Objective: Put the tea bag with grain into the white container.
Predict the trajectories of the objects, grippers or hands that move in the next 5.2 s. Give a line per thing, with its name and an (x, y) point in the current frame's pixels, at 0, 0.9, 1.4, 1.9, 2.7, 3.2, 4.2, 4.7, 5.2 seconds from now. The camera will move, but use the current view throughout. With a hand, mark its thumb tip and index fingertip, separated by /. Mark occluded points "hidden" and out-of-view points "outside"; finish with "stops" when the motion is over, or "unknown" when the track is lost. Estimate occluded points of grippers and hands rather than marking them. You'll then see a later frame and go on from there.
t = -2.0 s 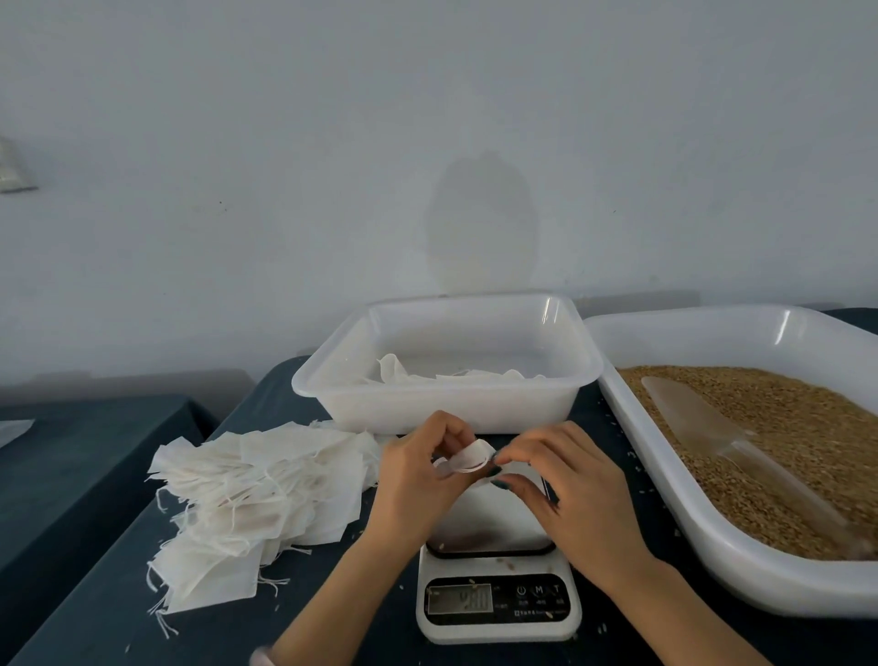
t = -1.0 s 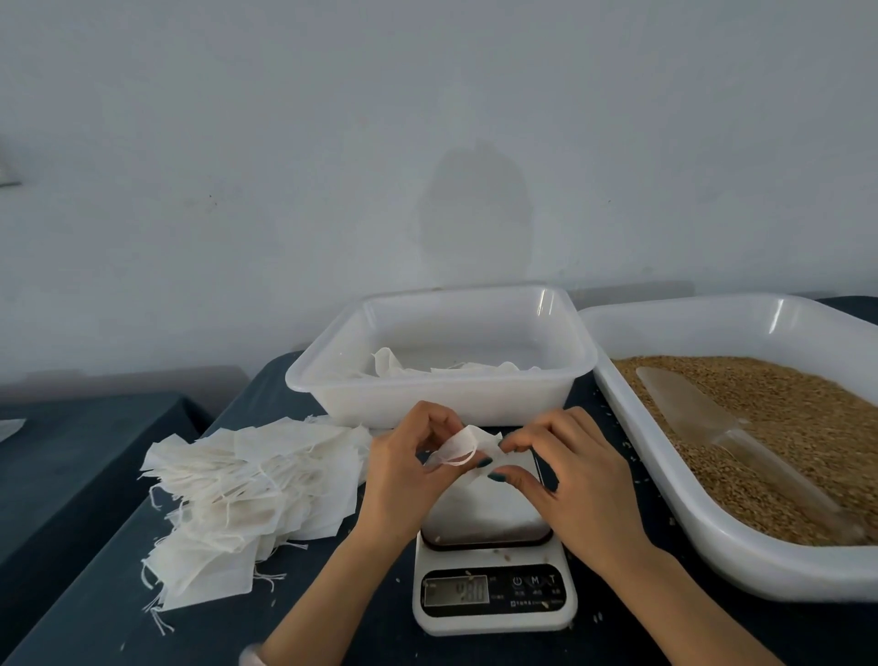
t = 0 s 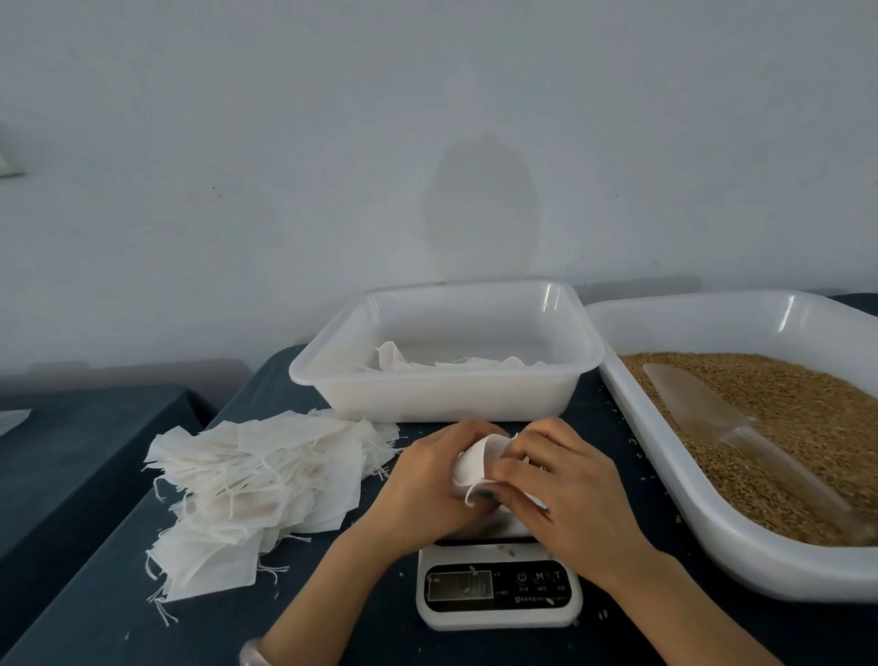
white drawstring tea bag: (480, 468) (457, 458) (444, 446) (442, 449) (441, 451) (444, 418) (454, 448) (462, 458) (465, 462)
clear plastic scoop: (727, 430) (728, 430) (729, 431) (739, 351) (703, 370) (711, 346) (576, 410) (558, 406) (550, 401)
left hand: (500, 489)/(506, 441) (478, 467)/(463, 450) (467, 455)/(446, 441) (467, 458)/(447, 446) (468, 460)/(448, 448) (470, 431)/(462, 418) (478, 459)/(467, 437) (496, 475)/(472, 431) (499, 473)/(479, 439)
right hand: (486, 475)/(490, 469) (605, 334)/(594, 323) (736, 437)/(757, 425) (760, 376)/(778, 349) (699, 379)/(710, 399) (709, 337)/(721, 371) (599, 417)/(574, 390) (579, 401)/(547, 374) (567, 386)/(543, 362)

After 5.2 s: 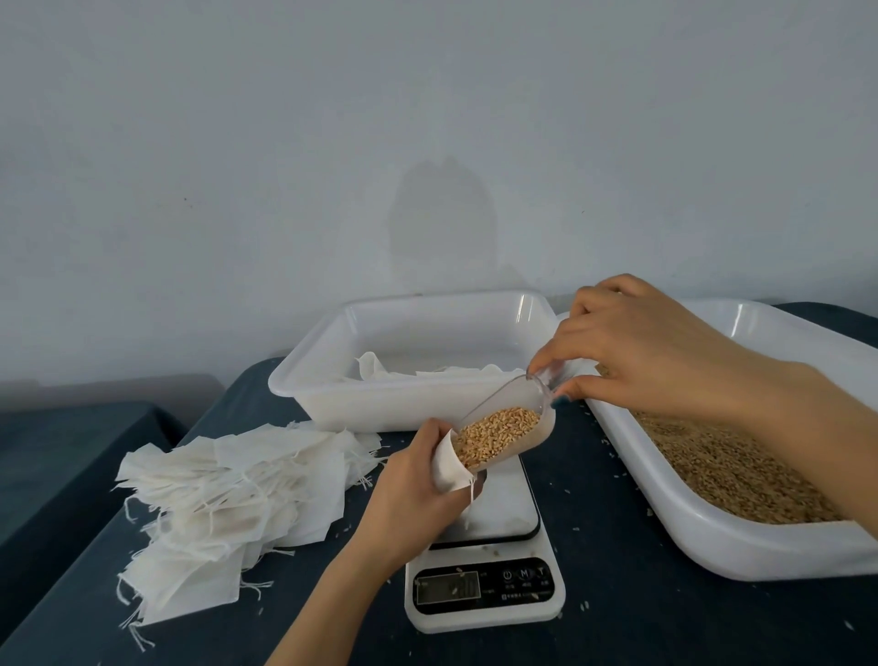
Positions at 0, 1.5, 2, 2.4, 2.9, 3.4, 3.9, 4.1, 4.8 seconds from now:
white drawstring tea bag: (450, 467) (432, 449) (410, 447) (461, 436) (447, 469) (450, 470) (456, 470) (468, 466) (363, 390)
clear plastic scoop: (532, 404) (551, 400) (670, 380) (684, 434) stops
left hand: (483, 476)/(463, 444) (462, 445)/(462, 447) (414, 398)/(432, 413) (448, 395)/(470, 399) (408, 411)/(426, 418) (409, 413)/(423, 421) (430, 434)/(435, 410) (443, 433)/(475, 444) (336, 357)/(373, 357)
right hand: (546, 390)/(523, 367) (571, 408)/(556, 392) (667, 384)/(688, 405) (606, 374)/(624, 378) (508, 409)/(515, 431) (527, 426)/(534, 453) stops

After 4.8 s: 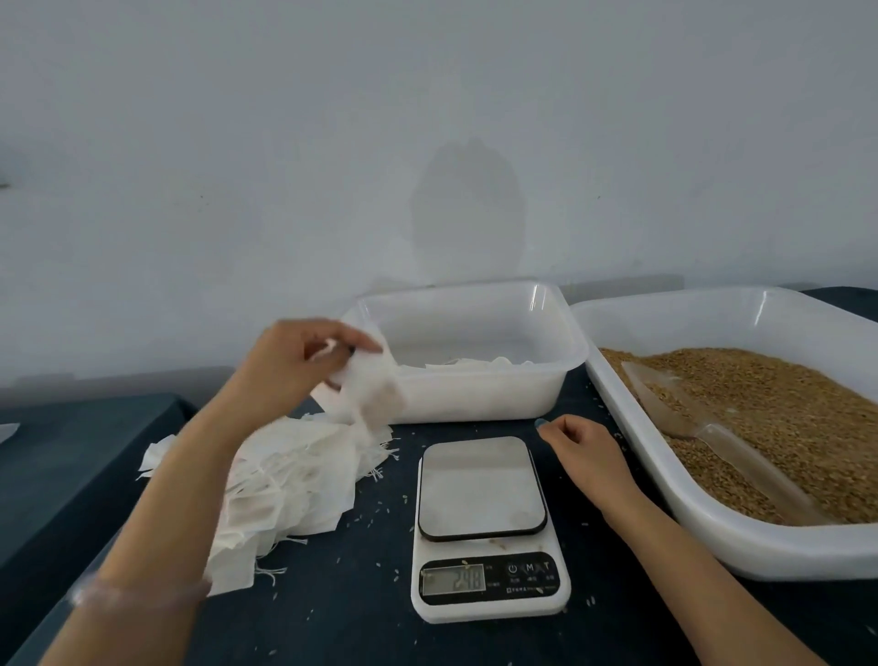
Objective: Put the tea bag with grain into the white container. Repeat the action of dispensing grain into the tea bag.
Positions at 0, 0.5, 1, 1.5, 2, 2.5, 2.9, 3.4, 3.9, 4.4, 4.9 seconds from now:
white drawstring tea bag: (368, 384) (429, 355) (416, 361) (416, 361) (416, 361) hidden hidden hidden hidden hidden hidden
white drawstring tea bag: hidden hidden hidden hidden (315, 423) (426, 397) (480, 421) (477, 442) (471, 454) stops
left hand: (342, 352)/(377, 352) (426, 332)/(418, 335) (326, 348)/(324, 366) (316, 430)/(310, 441) (311, 404)/(314, 419) (395, 367)/(398, 373) (487, 421)/(467, 409) (498, 438)/(454, 415) (505, 453)/(460, 416) (496, 475)/(490, 416) (487, 477)/(477, 443)
right hand: (535, 419)/(541, 444) (536, 422)/(546, 449) (533, 423)/(541, 450) (533, 423)/(536, 446) (532, 421)/(535, 442) (518, 416)/(519, 439) (498, 430)/(489, 417) (512, 440)/(505, 427) (479, 450)/(487, 444) (475, 468)/(492, 446) (458, 483)/(487, 460)

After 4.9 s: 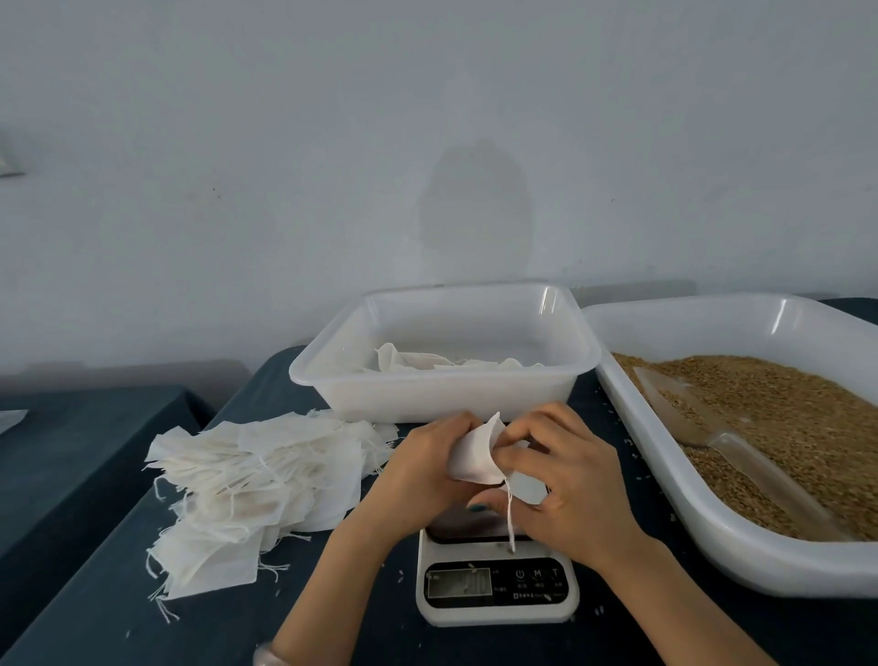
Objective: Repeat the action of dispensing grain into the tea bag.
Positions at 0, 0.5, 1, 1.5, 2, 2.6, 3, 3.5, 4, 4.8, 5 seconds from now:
white drawstring tea bag: (479, 455) (471, 447) (468, 447) (462, 438) (457, 439) (466, 446) (466, 459) (465, 456) (452, 457) (472, 475) (467, 491)
clear plastic scoop: (711, 435) (711, 435) (715, 438) (713, 408) (601, 363) (572, 394) (550, 393) (528, 372) (581, 364) (703, 434) (706, 434)
left hand: (495, 480)/(486, 445) (480, 466)/(472, 444) (476, 462)/(468, 445) (486, 454)/(458, 441) (477, 457)/(463, 436) (495, 464)/(477, 429) (504, 474)/(484, 438) (494, 464)/(489, 436) (471, 424)/(474, 436) (458, 432)/(467, 419) (449, 414)/(461, 414)
right hand: (467, 485)/(496, 462) (529, 403)/(520, 371) (721, 434)/(750, 433) (707, 402)/(733, 423) (624, 370)/(608, 368) (595, 396)/(574, 374) (562, 390)/(550, 358) (541, 364)/(530, 329) (612, 355)/(597, 359) (677, 408)/(729, 420) (599, 375)/(602, 368)

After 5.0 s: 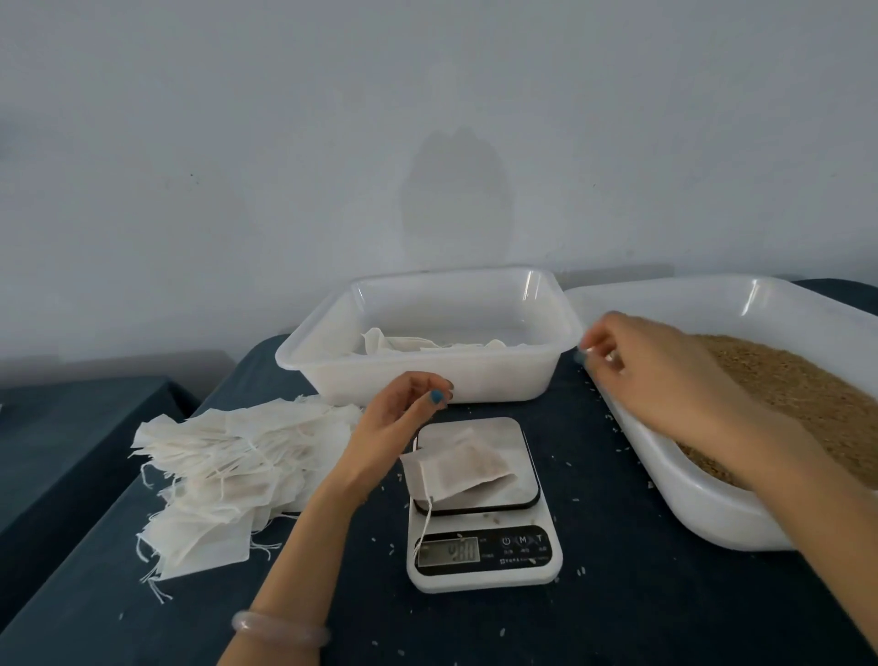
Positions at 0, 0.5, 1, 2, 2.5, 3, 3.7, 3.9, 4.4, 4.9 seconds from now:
white drawstring tea bag: (457, 467) (457, 467) (461, 467) (421, 336) (405, 344) hidden hidden hidden hidden hidden
white drawstring tea bag: hidden hidden hidden hidden hidden hidden (351, 380) (442, 395) (499, 403) (468, 402)
left hand: (436, 392)/(448, 392) (405, 388)/(407, 403) (438, 448)/(406, 449) (396, 323)/(409, 329) (291, 356)/(282, 370) (304, 416)/(292, 432) (355, 361)/(367, 378) (431, 356)/(414, 386) (456, 408)/(459, 394) (456, 400)/(430, 392)
right hand: (581, 350)/(583, 344) (540, 403)/(546, 417) (539, 409)/(545, 424) (533, 418)/(543, 432) (533, 422)/(544, 435) (529, 420)/(542, 436) (527, 415)/(540, 430) (521, 409)/(520, 416) (526, 402)/(521, 387) (518, 416)/(521, 386)

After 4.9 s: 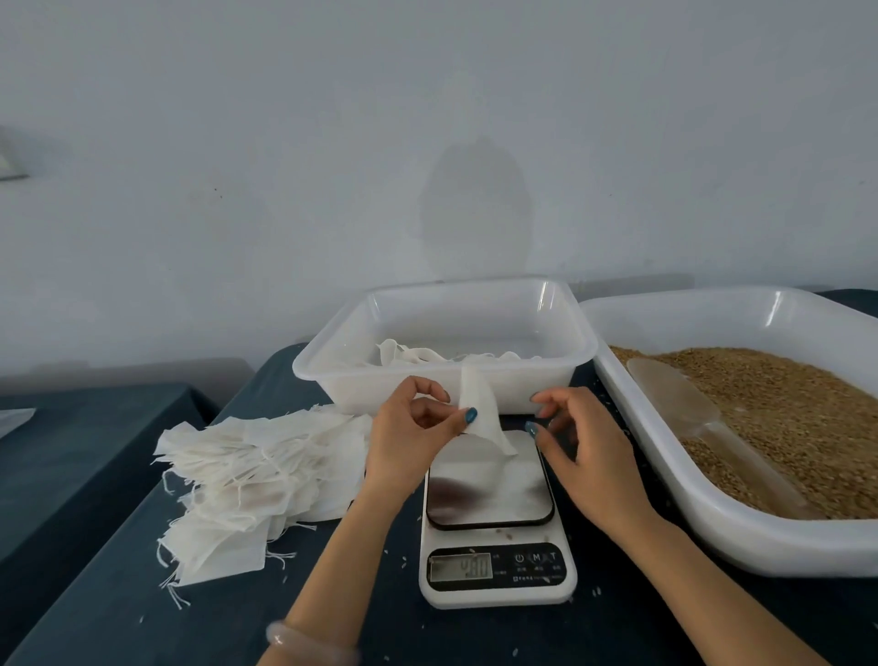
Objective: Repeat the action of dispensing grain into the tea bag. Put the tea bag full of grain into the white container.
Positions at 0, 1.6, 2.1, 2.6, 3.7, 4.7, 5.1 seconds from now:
white drawstring tea bag: (481, 415) (501, 435) (505, 434) (495, 452) (471, 426) (467, 419) (465, 421)
clear plastic scoop: (708, 423) (708, 423) (708, 423) (708, 423) (704, 423) (690, 398) (716, 388)
left hand: (469, 412)/(444, 404) (504, 450)/(507, 434) (500, 406)/(498, 404) (527, 496)/(510, 405) (502, 449)/(477, 425) (495, 428)/(477, 410) (500, 434)/(477, 409)
right hand: (532, 429)/(535, 399) (517, 430)/(525, 428) (496, 449)/(510, 432) (498, 453)/(499, 446) (671, 381)/(709, 395) (701, 411)/(689, 409) (709, 392)/(739, 422)

